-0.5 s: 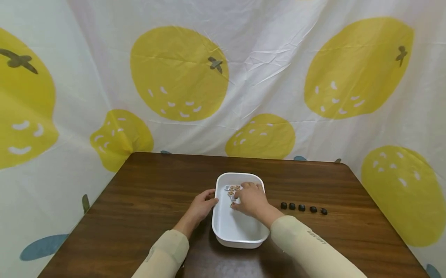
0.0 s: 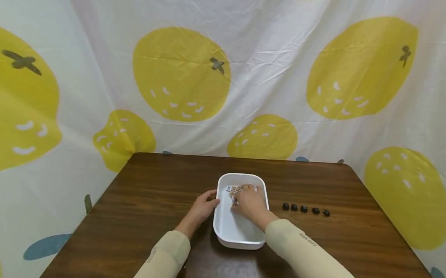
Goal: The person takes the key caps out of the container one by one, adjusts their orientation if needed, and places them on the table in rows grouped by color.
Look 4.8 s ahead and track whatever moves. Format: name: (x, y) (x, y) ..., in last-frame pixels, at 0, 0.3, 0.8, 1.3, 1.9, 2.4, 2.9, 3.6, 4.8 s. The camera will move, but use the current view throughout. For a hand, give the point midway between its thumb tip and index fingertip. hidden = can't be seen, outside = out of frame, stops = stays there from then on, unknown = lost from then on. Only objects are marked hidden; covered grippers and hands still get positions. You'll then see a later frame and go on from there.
beige key cap: (236, 203) (235, 204) (241, 192) (274, 193) (283, 209) (284, 216) (286, 216) hidden hidden
right hand: (236, 202) (234, 205) (241, 191) (274, 187) (281, 204) (282, 210) (286, 213) (267, 189) (252, 195)

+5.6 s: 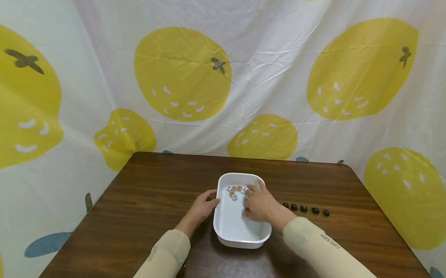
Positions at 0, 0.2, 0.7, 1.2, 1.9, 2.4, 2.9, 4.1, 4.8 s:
beige key cap: hidden hidden (251, 187) (296, 212) (296, 216) stops
right hand: (247, 208) (247, 208) (253, 188) (298, 210) unknown

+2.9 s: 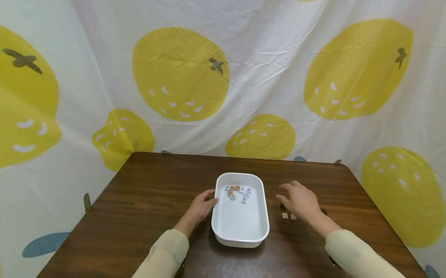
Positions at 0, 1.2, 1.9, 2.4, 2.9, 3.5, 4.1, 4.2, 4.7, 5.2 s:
beige key cap: (230, 192) hidden hidden (237, 181) (277, 194) (300, 218) stops
right hand: (277, 189) (233, 190) (230, 193) (237, 179) (275, 191) (296, 214) (300, 214) (300, 214) (302, 206) (262, 182)

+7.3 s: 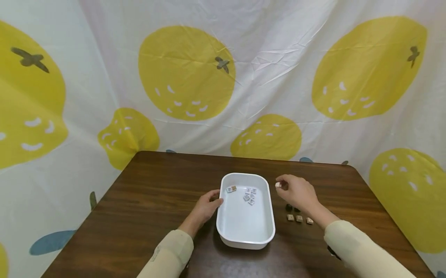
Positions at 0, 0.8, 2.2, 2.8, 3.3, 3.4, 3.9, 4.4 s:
beige key cap: (278, 185) (323, 220) hidden (322, 223) stops
beige key cap: (233, 188) (233, 188) (233, 188) (235, 190) (236, 190) (236, 191) (243, 186) (250, 181)
right hand: (276, 182) (318, 215) (247, 184) (236, 187) (238, 188) (238, 189) (239, 188) (249, 179)

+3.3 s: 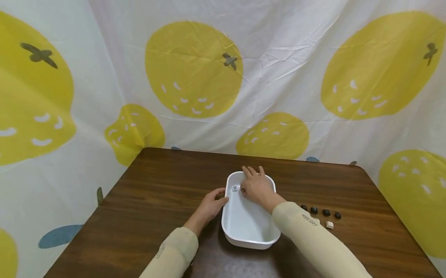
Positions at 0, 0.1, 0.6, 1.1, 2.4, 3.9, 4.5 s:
beige key cap: (242, 189) (242, 189) (248, 185) (256, 180) (340, 223) (339, 227) (339, 227)
right hand: (244, 187) (244, 187) (244, 186) (255, 178) (334, 217) (332, 209) (335, 207)

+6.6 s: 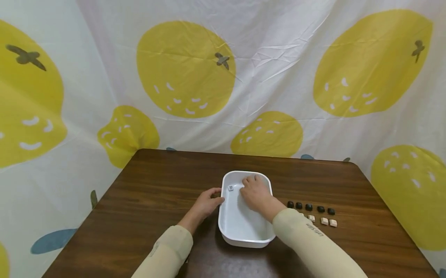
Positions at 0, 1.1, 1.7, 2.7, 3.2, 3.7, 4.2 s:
white key cap: hidden hidden (277, 186) (291, 224) (293, 224) hidden hidden
right hand: (248, 190) (250, 193) (274, 184) (290, 220) (291, 214) (257, 194) (256, 195)

